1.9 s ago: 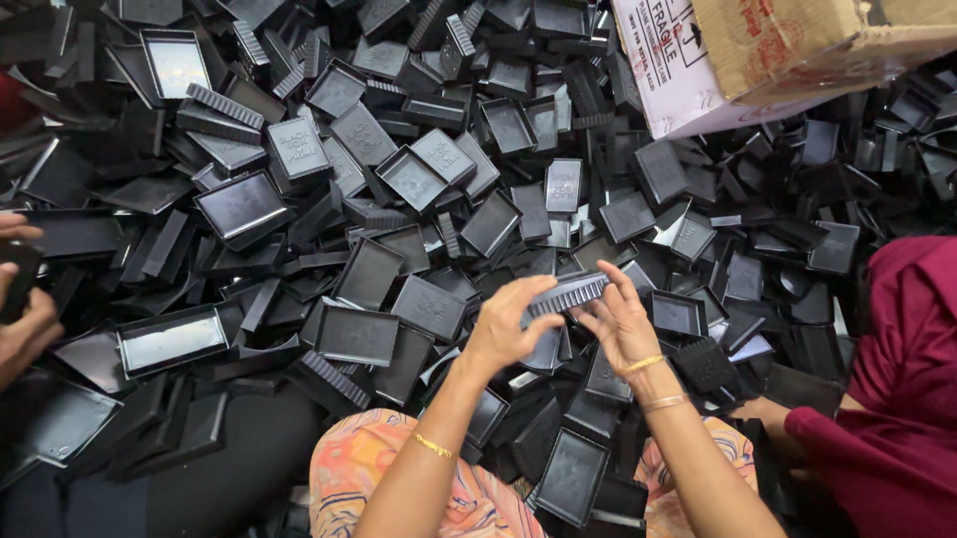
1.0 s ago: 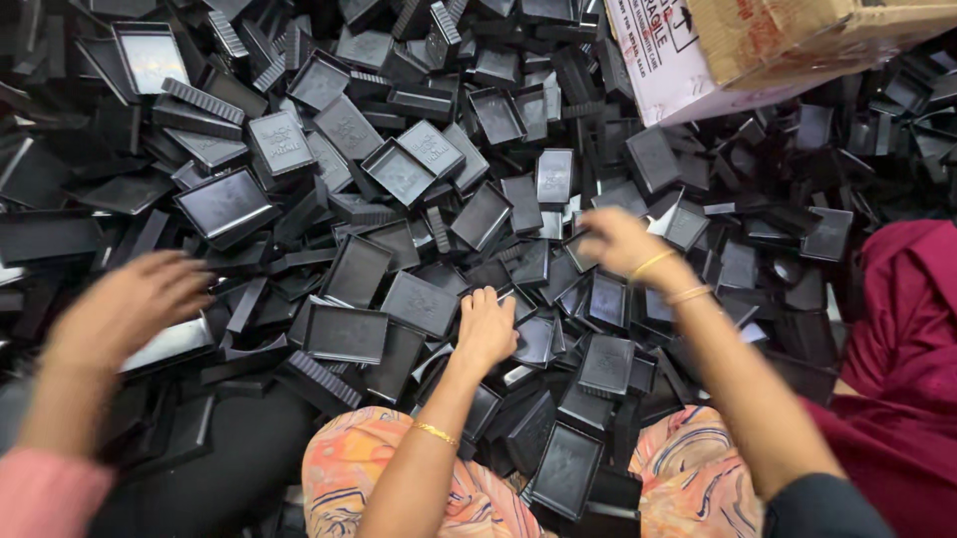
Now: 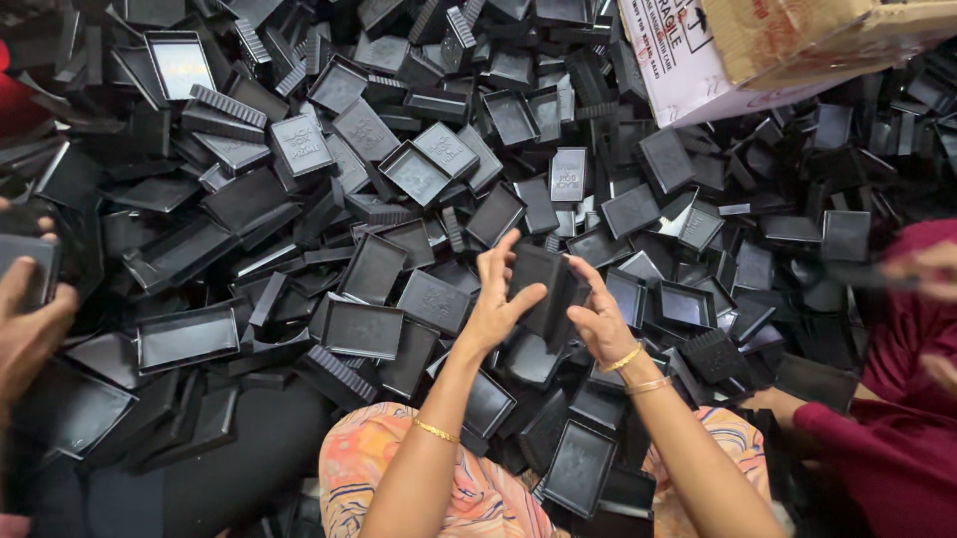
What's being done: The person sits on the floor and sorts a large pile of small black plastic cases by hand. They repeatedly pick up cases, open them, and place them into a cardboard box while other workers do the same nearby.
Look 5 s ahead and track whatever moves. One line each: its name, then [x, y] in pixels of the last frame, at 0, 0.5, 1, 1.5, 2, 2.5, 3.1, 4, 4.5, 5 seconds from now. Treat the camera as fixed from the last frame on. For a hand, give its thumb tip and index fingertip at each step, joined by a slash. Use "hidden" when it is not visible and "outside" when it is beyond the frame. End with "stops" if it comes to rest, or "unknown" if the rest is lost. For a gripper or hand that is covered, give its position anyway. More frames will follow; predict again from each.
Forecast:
black plastic case: [538, 287] [542, 279] [551, 288] [580, 270] hidden hidden hidden hidden hidden hidden
left hand: [546, 296]/[514, 237] [560, 312]/[534, 256] [563, 329]/[545, 264] [542, 292]/[531, 258] [562, 363]/[545, 333] [509, 308]/[514, 280] [591, 342]/[575, 292] [600, 348]/[594, 299] [571, 318]/[566, 290] [524, 324]/[508, 298]
right hand: [571, 314]/[574, 263] [561, 307]/[570, 250] [561, 293]/[569, 250] [609, 264]/[609, 253] [609, 313]/[570, 278] [670, 330]/[690, 304] [645, 297]/[601, 276] [650, 320]/[611, 282] [619, 310]/[620, 287] [574, 225]/[596, 241]

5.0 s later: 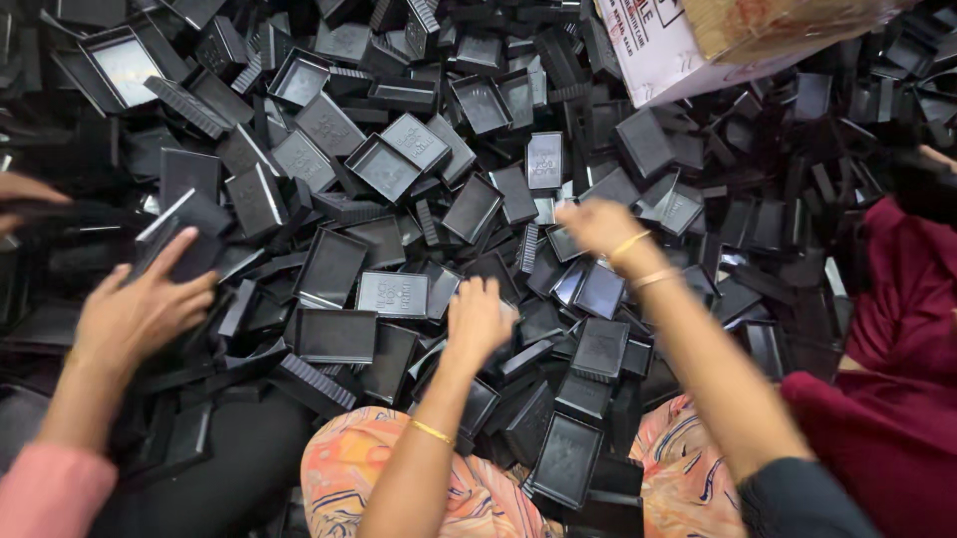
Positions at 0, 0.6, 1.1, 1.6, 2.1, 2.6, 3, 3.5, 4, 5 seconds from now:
black plastic case: hidden [491, 276] [533, 299] [551, 297] [748, 51] hidden hidden hidden hidden hidden
black plastic case: hidden hidden hidden hidden hidden hidden [511, 267] [470, 240] [540, 277] hidden
left hand: [510, 313]/[493, 288] [472, 266]/[477, 235] [532, 338]/[536, 267] [550, 346]/[550, 283] [495, 268]/[475, 240] [492, 312]/[491, 258] [528, 295]/[499, 242] [477, 256]/[460, 228] [542, 309]/[538, 261] [476, 260]/[469, 241]
right hand: [555, 210]/[579, 225] [553, 310]/[564, 293] [555, 332]/[580, 258] [576, 294]/[596, 244] [766, 75]/[782, 92] [530, 279]/[510, 244] [523, 258]/[535, 266] [552, 255]/[533, 232] [558, 304]/[559, 239] [604, 127]/[623, 91]

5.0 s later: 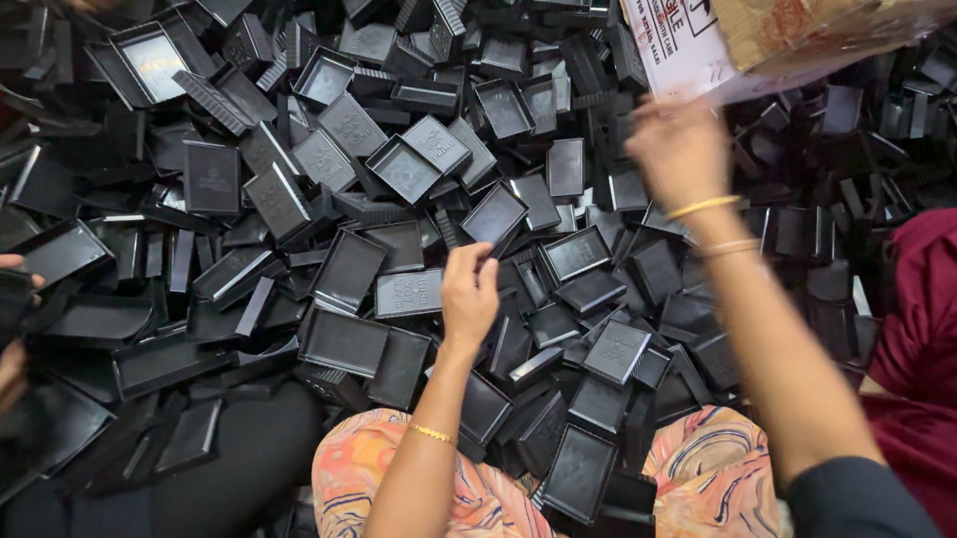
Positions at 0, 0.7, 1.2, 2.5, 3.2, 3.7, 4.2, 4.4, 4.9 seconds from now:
black plastic case: hidden [507, 248] [574, 278] [568, 294] hidden hidden hidden hidden hidden
black plastic case: hidden hidden hidden hidden hidden [472, 254] [477, 254] [480, 251] [594, 312]
left hand: [491, 264]/[486, 245] [495, 266]/[485, 260] [560, 302]/[543, 275] [572, 344]/[578, 293] [514, 299]/[512, 281] [481, 264]/[463, 251] [513, 300]/[504, 247] [511, 281]/[514, 252] [596, 325]/[596, 277]
right hand: [628, 135]/[649, 99] [574, 269]/[581, 232] [568, 314]/[599, 261] [580, 318]/[601, 252] [672, 130]/[686, 127] [595, 279]/[620, 247] [608, 305]/[633, 246] [612, 330]/[654, 261] [612, 333]/[628, 263]

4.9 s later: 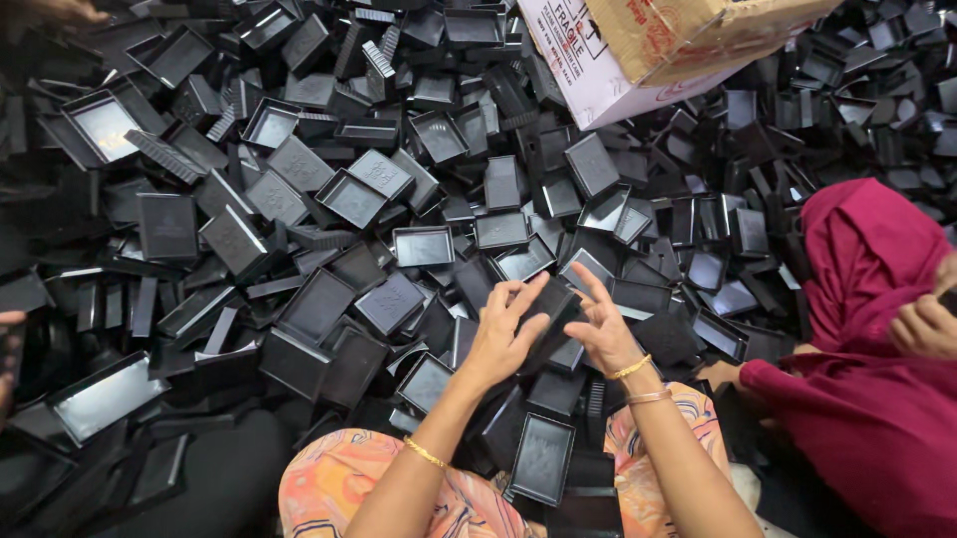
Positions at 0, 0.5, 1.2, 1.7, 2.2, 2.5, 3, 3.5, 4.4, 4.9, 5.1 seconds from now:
cardboard box with white FRAGILE panel: [658, 48] [658, 48] [658, 48] [658, 48] [658, 48] [658, 48] [658, 48] [658, 48] [658, 48] outside outside
black plastic case: [547, 314] [555, 308] [588, 227] hidden hidden hidden hidden hidden hidden hidden hidden
black plastic case: hidden hidden hidden hidden [489, 273] [535, 286] [546, 283] [549, 263] [579, 258] outside outside
left hand: [549, 326]/[543, 281] [555, 346]/[554, 298] [495, 290]/[487, 259] [450, 299]/[444, 282] [497, 293]/[465, 239] [531, 329]/[520, 269] [541, 332]/[538, 270] [489, 281]/[479, 253] [448, 263]/[443, 255] [448, 271]/[445, 261] [452, 273]/[449, 264]
right hand: [566, 331]/[574, 266] [575, 325]/[590, 253] [624, 228]/[626, 214] [473, 334]/[495, 298] [528, 335]/[525, 275] [555, 304]/[581, 230] [568, 302]/[598, 227] [572, 263]/[572, 248] [596, 289]/[607, 264] [667, 51]/outside [660, 51]/outside

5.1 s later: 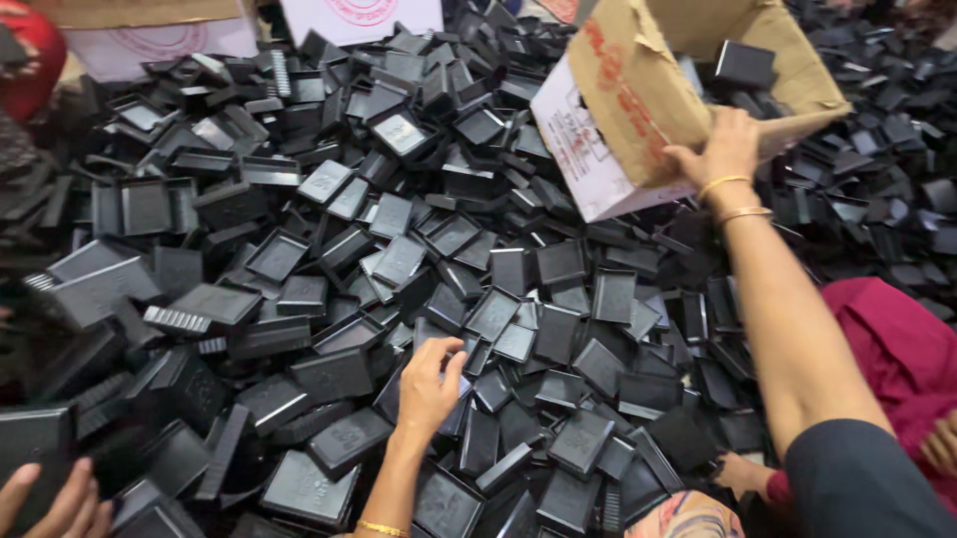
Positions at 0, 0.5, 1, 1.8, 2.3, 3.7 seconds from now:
cardboard box with white FRAGILE panel: [680, 102] [707, 134] stops
left hand: [460, 354]/[458, 344] [466, 348]/[462, 339] [442, 356]/[440, 347] [420, 359]/[414, 349] [423, 363]/[418, 353] outside/[298, 525]
right hand: [659, 153]/[709, 101] [777, 187]/[816, 171] [813, 183]/[856, 159] [811, 169]/[765, 166] outside [511, 453]/[492, 423]

